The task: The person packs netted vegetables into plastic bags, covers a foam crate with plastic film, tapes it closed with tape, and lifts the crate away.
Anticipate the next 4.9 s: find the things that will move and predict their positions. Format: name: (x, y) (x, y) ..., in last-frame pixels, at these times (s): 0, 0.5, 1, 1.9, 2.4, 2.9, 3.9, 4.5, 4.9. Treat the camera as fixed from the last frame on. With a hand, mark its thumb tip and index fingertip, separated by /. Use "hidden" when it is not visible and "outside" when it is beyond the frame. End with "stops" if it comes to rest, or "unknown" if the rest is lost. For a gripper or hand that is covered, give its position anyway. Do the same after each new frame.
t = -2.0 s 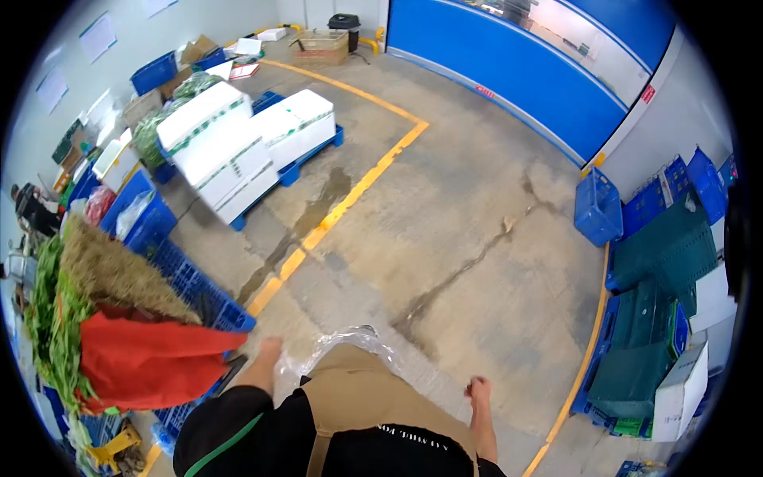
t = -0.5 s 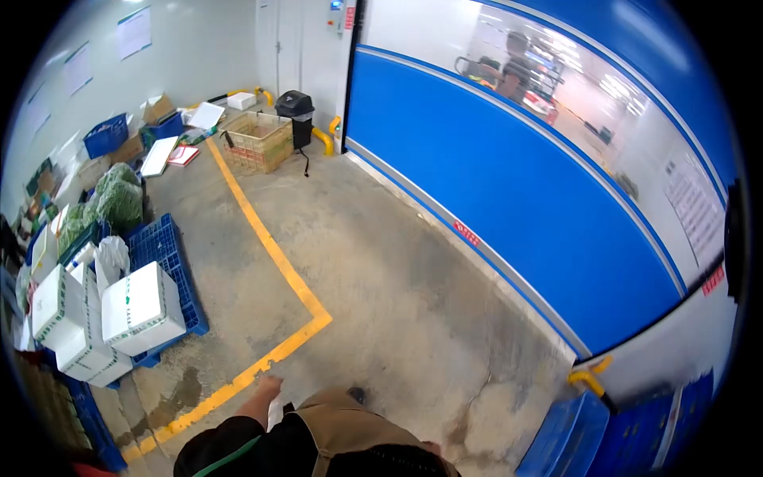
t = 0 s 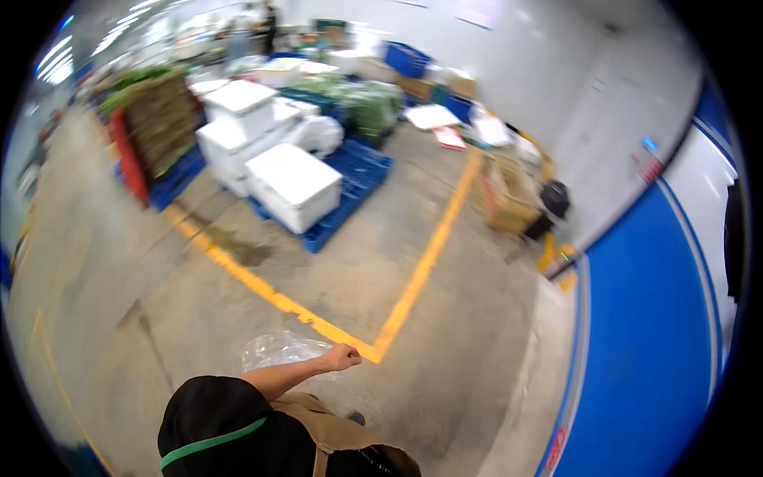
clear plastic film: (284, 352) (233, 369) (109, 302) (59, 202) (64, 167) (68, 152) (73, 129) (77, 120) (76, 129)
left hand: (360, 361)/(357, 359) (220, 347)/(225, 344) (97, 291)/(103, 293) (55, 191)/(58, 194) (55, 169)/(56, 171) (57, 156)/(58, 158) (64, 136)/(64, 137) (73, 124)/(74, 126) (56, 125)/(53, 126)
right hand: (410, 441)/(408, 443) (283, 328)/(288, 307) (114, 291)/(116, 289) (66, 191)/(65, 192) (71, 162)/(71, 162) (79, 144)/(79, 145) (83, 119)/(83, 120) (85, 110)/(86, 110) (90, 112)/(90, 112)

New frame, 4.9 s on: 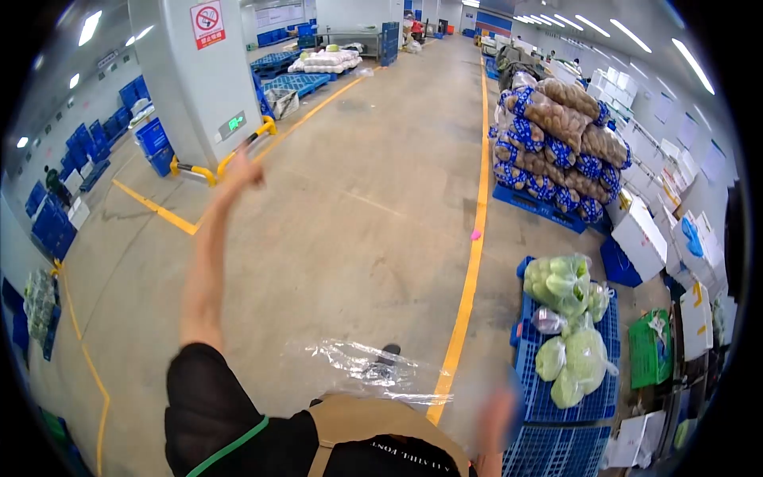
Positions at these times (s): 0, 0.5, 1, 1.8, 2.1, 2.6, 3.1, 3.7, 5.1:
clear plastic film: (364, 367) (487, 251) (546, 177) (615, 175) (635, 185) (666, 205) (680, 220) (700, 255) (721, 299)

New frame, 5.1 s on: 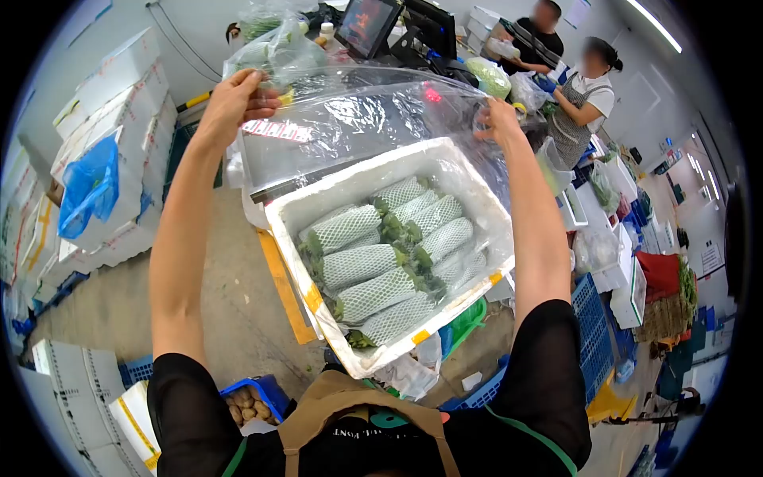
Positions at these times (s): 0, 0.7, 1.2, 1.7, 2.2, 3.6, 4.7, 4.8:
clear plastic film: (376, 137) (408, 108) (401, 190) (401, 243) (394, 244) (395, 252) (390, 248) (390, 248)
left hand: (257, 71)/(267, 77) (264, 74)/(283, 80) (394, 305)/(395, 308) (380, 345)/(385, 344) (372, 272)/(374, 261) (338, 258)/(319, 222) (220, 256)/(222, 254) (210, 247)/(212, 243)
right hand: (486, 97)/(483, 99) (535, 92)/(527, 77) (523, 224)/(518, 220) (504, 249)/(505, 250) (493, 227)/(491, 223) (467, 248)/(472, 226) (299, 258)/(307, 274) (269, 244)/(277, 256)

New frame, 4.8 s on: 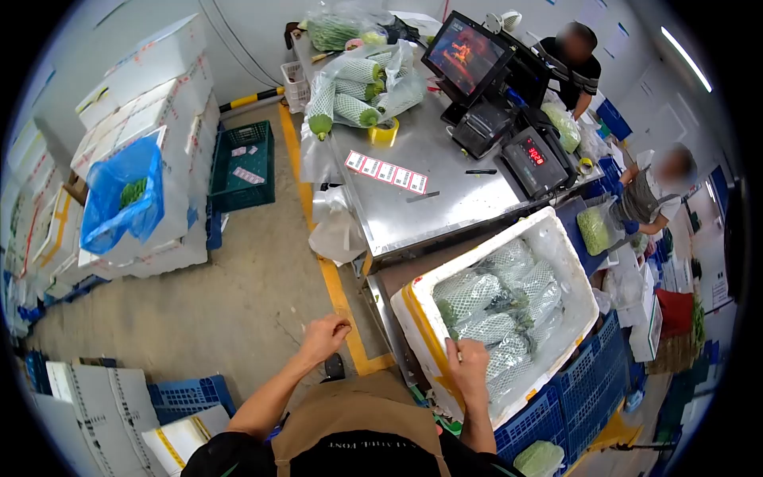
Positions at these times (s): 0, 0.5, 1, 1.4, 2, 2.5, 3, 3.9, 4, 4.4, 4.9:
clear plastic film: (498, 308) (498, 308) (498, 308) (498, 308) (498, 308) (498, 308) (498, 308) (498, 308) (498, 308) (508, 323) (485, 327)
strip of red-edged labels: (386, 172) (386, 172) (388, 174) (386, 173) (357, 194) (341, 202) (412, 145) (406, 186) stops
single red-edged label: hidden hidden hidden hidden hidden hidden (441, 428) (458, 411) (457, 408) (454, 403) (454, 403)
left hand: (349, 329)/(348, 323) (370, 194)/(371, 181) (383, 178)/(390, 161) (387, 168)/(389, 164) (360, 185)/(371, 190) (351, 195)/(363, 202) (418, 138)/(431, 137) (460, 237)/(475, 229) (462, 288)/(480, 285) (453, 322)/(462, 321) (509, 292)/(509, 299)
right hand: (449, 342)/(458, 354) (367, 281)/(378, 285) (370, 214)/(377, 219) (361, 176)/(365, 178) (369, 186)/(373, 186) (392, 219)/(394, 222) (424, 425)/(428, 421) (452, 395)/(453, 397) (449, 393)/(452, 396) (426, 389)/(427, 387) (466, 322)/(502, 339)

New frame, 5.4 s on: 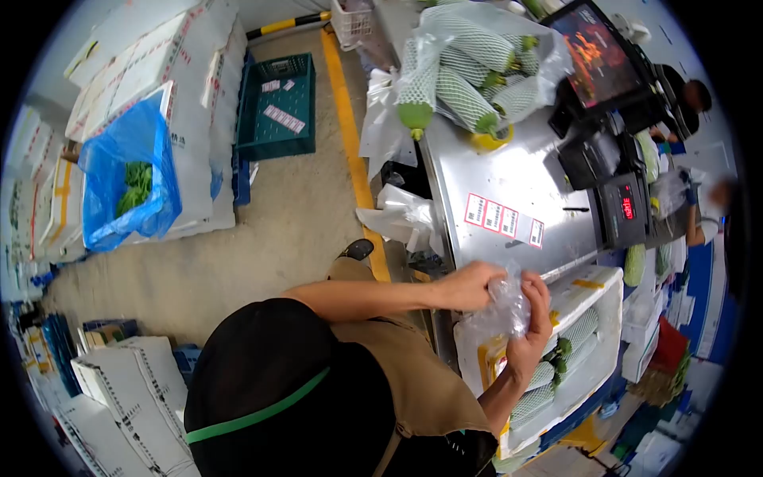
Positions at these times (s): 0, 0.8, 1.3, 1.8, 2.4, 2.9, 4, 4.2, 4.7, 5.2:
clear plastic film: (503, 308) (506, 162) stops
translucent white plastic bag: (399, 217) (388, 200) (393, 227) (388, 240) (409, 286) (371, 291) (321, 307) (322, 311) (401, 439) (441, 458)
left hand: (493, 297)/(511, 280) (380, 215)/(388, 210) (397, 240)/(397, 233) (377, 262)/(375, 260) (398, 284)/(401, 282) (389, 275)/(385, 275) (376, 291)/(367, 291) (370, 270)/(360, 273) (441, 445)/(463, 428) (475, 419)/(495, 418)
right hand: (513, 311)/(523, 286) (501, 187)/(517, 169) (390, 274)/(393, 252) (414, 353)/(419, 340) (374, 310)/(379, 305) (370, 312)/(365, 314) (310, 364)/(318, 363) (324, 375)/(331, 374) (387, 419)/(472, 364) (486, 433)/(487, 433)

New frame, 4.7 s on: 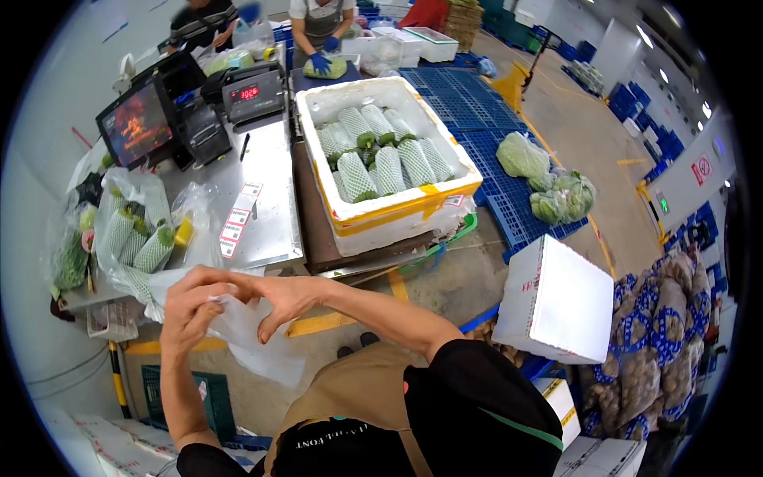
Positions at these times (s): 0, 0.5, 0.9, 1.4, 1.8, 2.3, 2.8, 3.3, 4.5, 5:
translucent white plastic bag: (250, 334) (264, 297) (307, 271) (379, 232) (410, 264) (382, 169) (378, 159) (378, 165) (353, 136) (353, 136)
left hand: (229, 304)/(229, 285) (208, 280)/(210, 263) (264, 252)/(258, 244) (398, 200)/(379, 202) (463, 264)/(458, 261) (292, 97)/(287, 91) (325, 96)/(323, 98) (334, 117)/(329, 109) (230, 215)/(228, 214) (183, 232)/(183, 234)
right hand: (260, 342)/(214, 277) (401, 218)/(398, 217) (452, 209)/(446, 208) (477, 222)/(473, 217) (413, 237)/(407, 200) (462, 92)/(461, 94) (417, 95)/(419, 86) (396, 112)/(394, 96) (406, 142)/(405, 136) (244, 180)/(236, 174)

